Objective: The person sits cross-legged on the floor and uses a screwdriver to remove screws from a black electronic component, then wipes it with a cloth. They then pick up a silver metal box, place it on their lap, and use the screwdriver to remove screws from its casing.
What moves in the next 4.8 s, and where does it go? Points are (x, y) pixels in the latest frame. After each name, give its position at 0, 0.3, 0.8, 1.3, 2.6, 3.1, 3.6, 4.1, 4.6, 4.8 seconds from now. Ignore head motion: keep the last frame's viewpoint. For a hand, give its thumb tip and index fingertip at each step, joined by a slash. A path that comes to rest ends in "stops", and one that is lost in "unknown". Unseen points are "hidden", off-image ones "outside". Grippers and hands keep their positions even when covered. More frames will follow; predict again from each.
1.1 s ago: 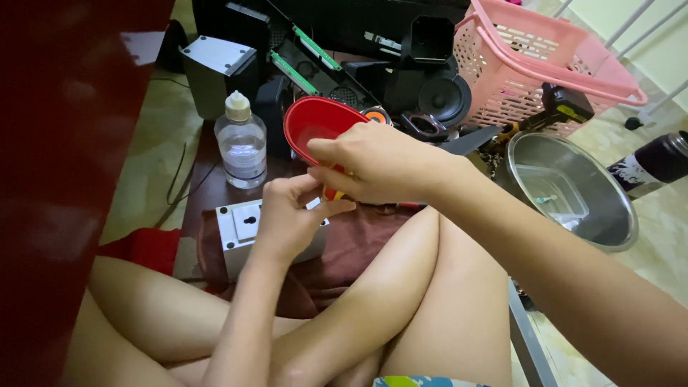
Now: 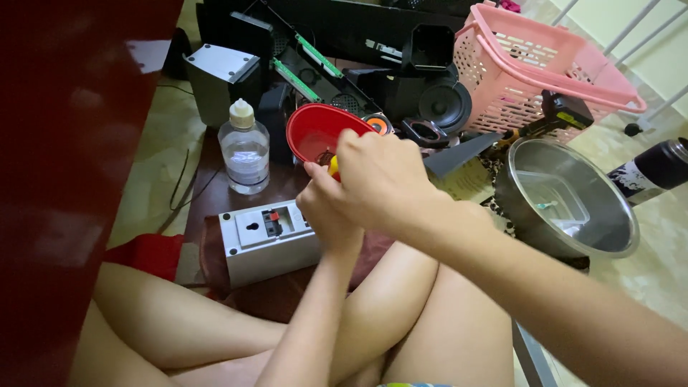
yellow and red screwdriver: (334, 169) (340, 162) (339, 177) (344, 177) (347, 175) (341, 185) (346, 180) (337, 183) (338, 182) (340, 190)
left hand: (368, 178)/(353, 179) (364, 165)/(349, 172) (370, 194)/(359, 209) (362, 171)/(354, 179) (370, 186)/(365, 196) (368, 188)/(362, 189) (365, 175)/(358, 177) (364, 191)/(355, 187) (357, 191)/(344, 184) (361, 211)/(353, 192)
right hand: (315, 170)/(350, 164) (325, 156)/(360, 167) (335, 194)/(331, 169) (329, 168)/(352, 166) (340, 189)/(360, 173) (362, 183)/(355, 171) (332, 167)/(373, 165) (330, 163)/(356, 160) (328, 160)/(350, 155) (335, 172)/(342, 157)

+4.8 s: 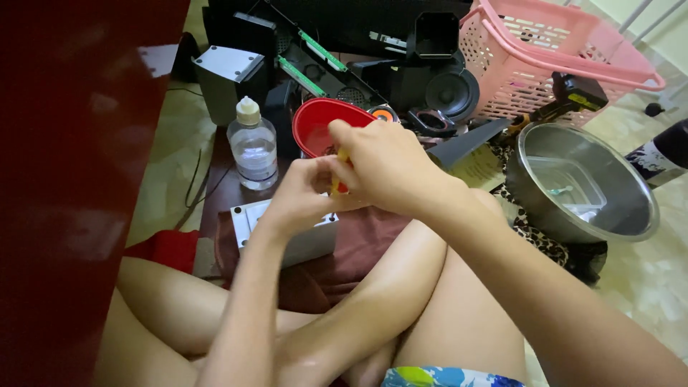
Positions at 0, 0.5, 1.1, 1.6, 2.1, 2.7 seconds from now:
yellow and red screwdriver: (339, 181) (339, 178) (344, 180) (353, 173) (430, 186) (382, 200)
silver speaker box: (284, 232) (284, 232) (284, 232) (284, 232) (311, 223) (310, 198)
left hand: (360, 201)/(352, 182) (357, 188)/(343, 177) (359, 194)/(354, 181) (363, 205)/(344, 177) (325, 243)/(297, 195) (315, 205)/(277, 175)
right hand: (332, 162)/(339, 148) (319, 160)/(348, 149) (327, 166)/(350, 151) (344, 161)/(359, 154) (438, 176)/(447, 184) (392, 212)/(401, 204)

